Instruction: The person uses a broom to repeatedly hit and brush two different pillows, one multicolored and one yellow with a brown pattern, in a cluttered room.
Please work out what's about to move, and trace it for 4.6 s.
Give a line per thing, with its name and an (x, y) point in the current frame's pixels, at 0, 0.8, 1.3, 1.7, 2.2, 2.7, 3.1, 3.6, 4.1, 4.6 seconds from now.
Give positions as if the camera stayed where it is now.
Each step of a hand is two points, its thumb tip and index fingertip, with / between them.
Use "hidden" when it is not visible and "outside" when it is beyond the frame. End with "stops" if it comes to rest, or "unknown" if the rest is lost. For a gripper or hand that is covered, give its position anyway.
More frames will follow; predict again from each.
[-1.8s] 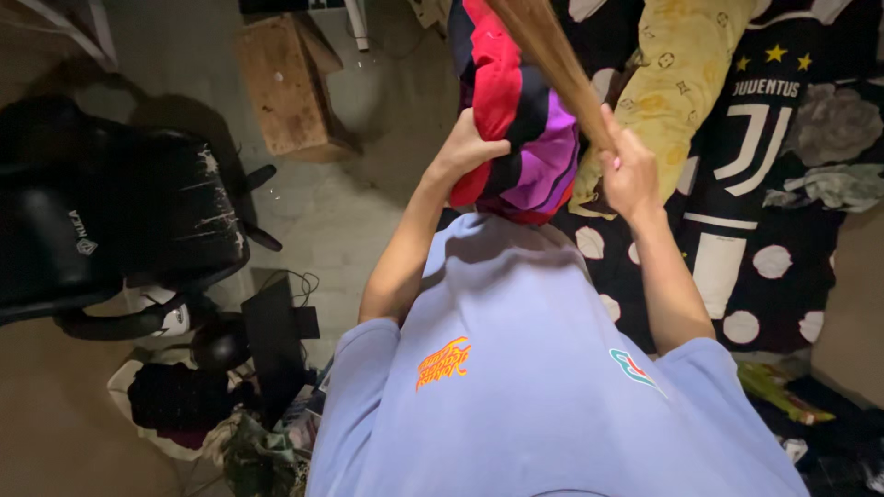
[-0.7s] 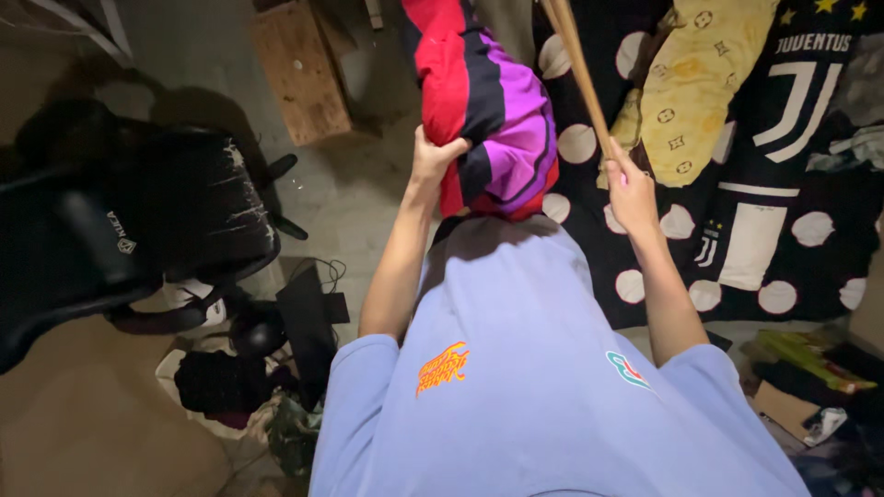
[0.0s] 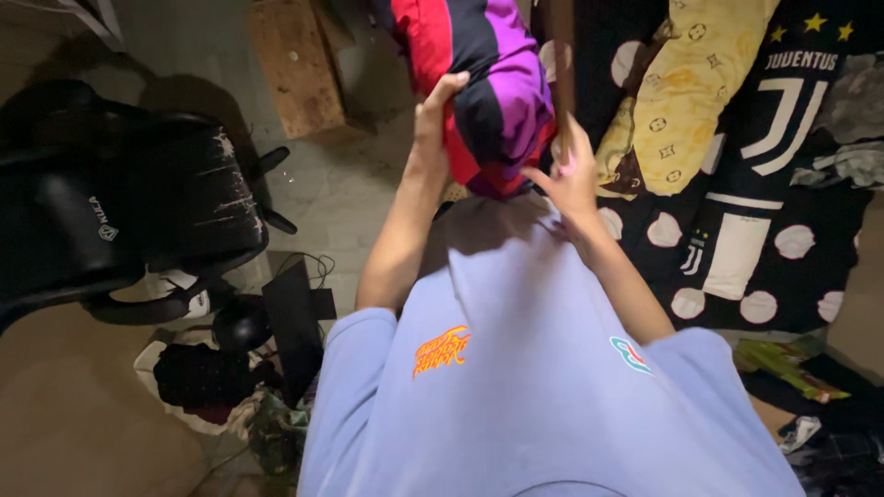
straw broom with pink handle: (561, 58) (592, 39) (590, 49) (526, 65) (505, 64) (484, 75) (503, 68) (484, 65) (539, 58) (513, 53)
multicolored striped pillow: (481, 86) (514, 83) (502, 97) (445, 104) (432, 73) (428, 73) (436, 71) (463, 75) (466, 77) (465, 83)
left hand: (460, 83)/(468, 87) (549, 164)/(522, 101) (492, 131)/(487, 113) (436, 135)/(426, 113) (435, 117)/(426, 95) (436, 110)/(429, 90) (441, 106)/(435, 86) (465, 111)/(459, 83) (466, 115)/(461, 92) (464, 121)/(457, 96)
right hand: (530, 168)/(554, 137) (550, 88)/(557, 64) (591, 119)/(611, 66) (568, 160)/(565, 126) (548, 164)/(548, 133) (542, 166)/(539, 132) (561, 179)/(562, 143) (549, 181)/(550, 139) (562, 145)/(567, 122) (546, 134)/(549, 96)

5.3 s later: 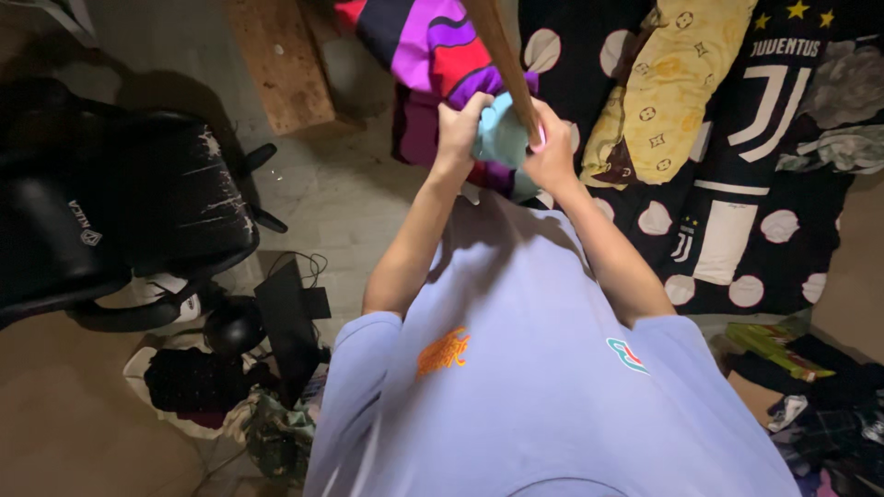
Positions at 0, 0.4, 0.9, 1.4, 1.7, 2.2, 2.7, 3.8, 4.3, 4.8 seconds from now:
straw broom with pink handle: (503, 58) (560, 27) (518, 27) (514, 51) (431, 73) (511, 55) (486, 67) (503, 62) (506, 65) (490, 68)
multicolored striped pillow: (453, 76) (473, 101) (477, 116) (438, 121) (437, 124) (443, 127) (440, 120) (443, 120) (447, 132) (453, 131)
left hand: (489, 97)/(488, 104) (480, 126)/(408, 68) (451, 72)/(440, 65) (393, 81)/(420, 80) (375, 89)/(409, 73) (397, 83)/(424, 70) (394, 80)/(424, 68) (391, 88)/(423, 74) (391, 99)/(421, 88) (400, 90)/(430, 79)
right hand: (510, 134)/(520, 96) (527, 77)/(531, 55) (517, 68)/outside (526, 132)/(534, 90) (504, 157)/(501, 114) (540, 155)/(547, 116) (530, 163)/(530, 127) (546, 164)/(546, 133) (550, 163)/(552, 128) (543, 179)/(545, 146)

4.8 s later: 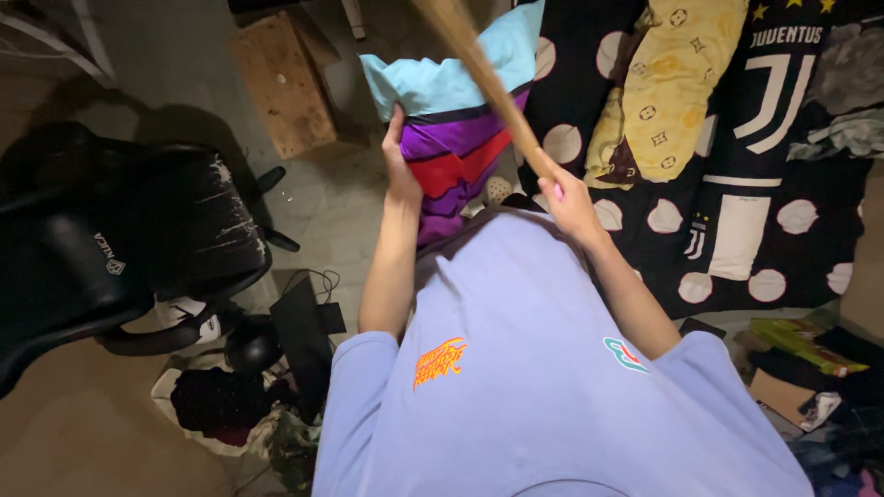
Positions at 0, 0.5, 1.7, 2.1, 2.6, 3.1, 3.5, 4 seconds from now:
straw broom with pink handle: (483, 76) (505, 71) (542, 66) (545, 64) (522, 79) (543, 73) (526, 66) (564, 66)
multicolored striped pillow: (450, 141) (453, 130) (484, 132) (479, 116) (462, 110) (452, 108) (443, 126) (424, 121)
left hand: (396, 106)/(424, 93) (405, 96)/(437, 84) (434, 90)/(473, 81) (420, 77)/(460, 62) (402, 68)/(441, 53) (380, 70)/(409, 49) (365, 93)/(396, 67) (342, 94)/(373, 66)
right hand: (544, 181)/(543, 148) (544, 177)/(548, 139) (561, 161)/(571, 125) (559, 158)/(574, 117) (560, 188)/(565, 148) (563, 173)/(571, 141) (547, 155)/(550, 119) (546, 120)/(546, 147)

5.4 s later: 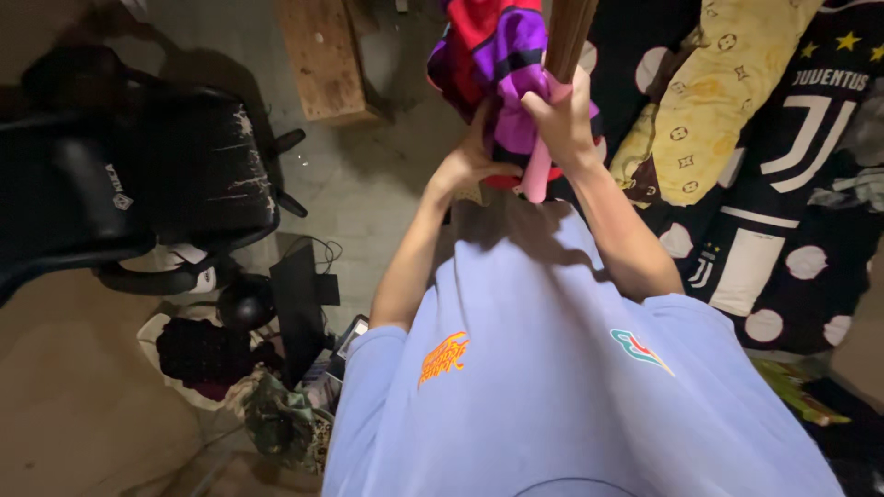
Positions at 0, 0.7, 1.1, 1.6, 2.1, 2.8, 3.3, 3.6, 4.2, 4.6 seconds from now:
straw broom with pink handle: (568, 41) (553, 51) (458, 95) (505, 71) (538, 63) (545, 82) (547, 95) (515, 97) (477, 123) (559, 84)
multicolored striped pillow: (504, 76) (484, 83) (457, 87) (415, 91) (441, 100) (449, 100) (451, 110) (450, 100) (449, 96) (450, 89)
left hand: (522, 178)/(495, 90) (476, 96)/(440, 75) (440, 104)/(412, 93) (417, 112)/(396, 104) (450, 124)/(435, 105) (448, 122)/(435, 102) (448, 118)/(435, 97) (447, 115)/(434, 94) (448, 115)/(436, 92) (446, 126)/(435, 104)
right hand: (526, 94)/(530, 74) (544, 119)/(556, 81) (541, 188)/(549, 136) (543, 171)/(547, 138) (557, 148)/(561, 118) (573, 173)/(573, 154) (581, 206)/(587, 170) (578, 226)/(580, 192) (576, 231)/(576, 194) (591, 202)/(598, 173)

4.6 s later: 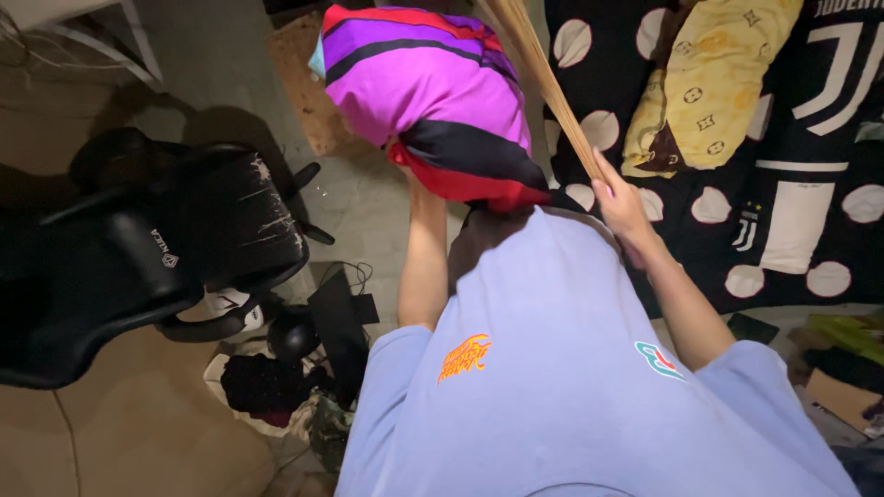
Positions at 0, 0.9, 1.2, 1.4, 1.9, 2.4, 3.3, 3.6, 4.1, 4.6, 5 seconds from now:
straw broom with pink handle: (539, 72) (596, 36) (595, 8) (588, 11) (573, 26) (450, 76) (548, 61) (518, 71) (564, 69) (585, 89) (605, 79)
multicolored striped pillow: (431, 99) (446, 118) (489, 99) (494, 101) (446, 100) (469, 113) (449, 113) (449, 111) (442, 109) (468, 118) (499, 96)
left hand: (433, 137)/(420, 116) (424, 167)/(409, 148) (409, 174)/(385, 158) (487, 201)/(487, 179) (496, 157)/(497, 135) (490, 146)/(489, 131) (462, 147)/(461, 141) (439, 144)/(443, 141) (428, 151)/(430, 149) (461, 153)/(465, 153) (496, 143)/(499, 142)
right hand: (594, 183)/(597, 152) (548, 86)/(555, 74) (564, 33)/(561, 21) (556, 37)/(558, 23) (538, 82)/(534, 64) (552, 159)/(550, 114) (585, 153)/(589, 120) (585, 166)/(588, 138) (605, 163)/(608, 138) (606, 173)/(609, 148) (615, 166)/(621, 134)

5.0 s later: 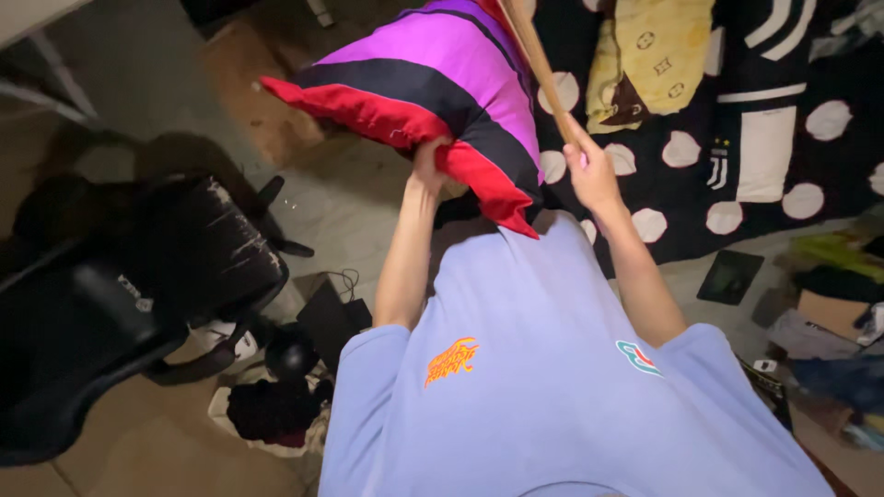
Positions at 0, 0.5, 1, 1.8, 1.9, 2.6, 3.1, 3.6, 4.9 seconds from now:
straw broom with pink handle: (539, 62) (603, 62) (624, 52) (639, 42) (645, 43) outside outside outside outside
multicolored striped pillow: (435, 94) (513, 22) (608, 8) outside outside outside stops
yellow pillow with brown pattern: (649, 58) (649, 58) (649, 58) (688, 32) (687, 35) outside (534, 48) (470, 64) (455, 101)
left hand: (447, 137)/(451, 136) (511, 77)/(508, 74) (592, 2)/outside (543, 42)/(539, 38) (546, 41)/(543, 37) (554, 46)/outside (507, 120)/(499, 79) (426, 104)/(415, 73) (432, 123)/(436, 111)
right hand: (562, 149)/(564, 116) (598, 136)/(603, 117) (612, 135)/(614, 129) (606, 83)/(640, 80) (603, 87)/(637, 86) outside (622, 2)/outside (626, 53)/(591, 61) (552, 137)/(561, 101)

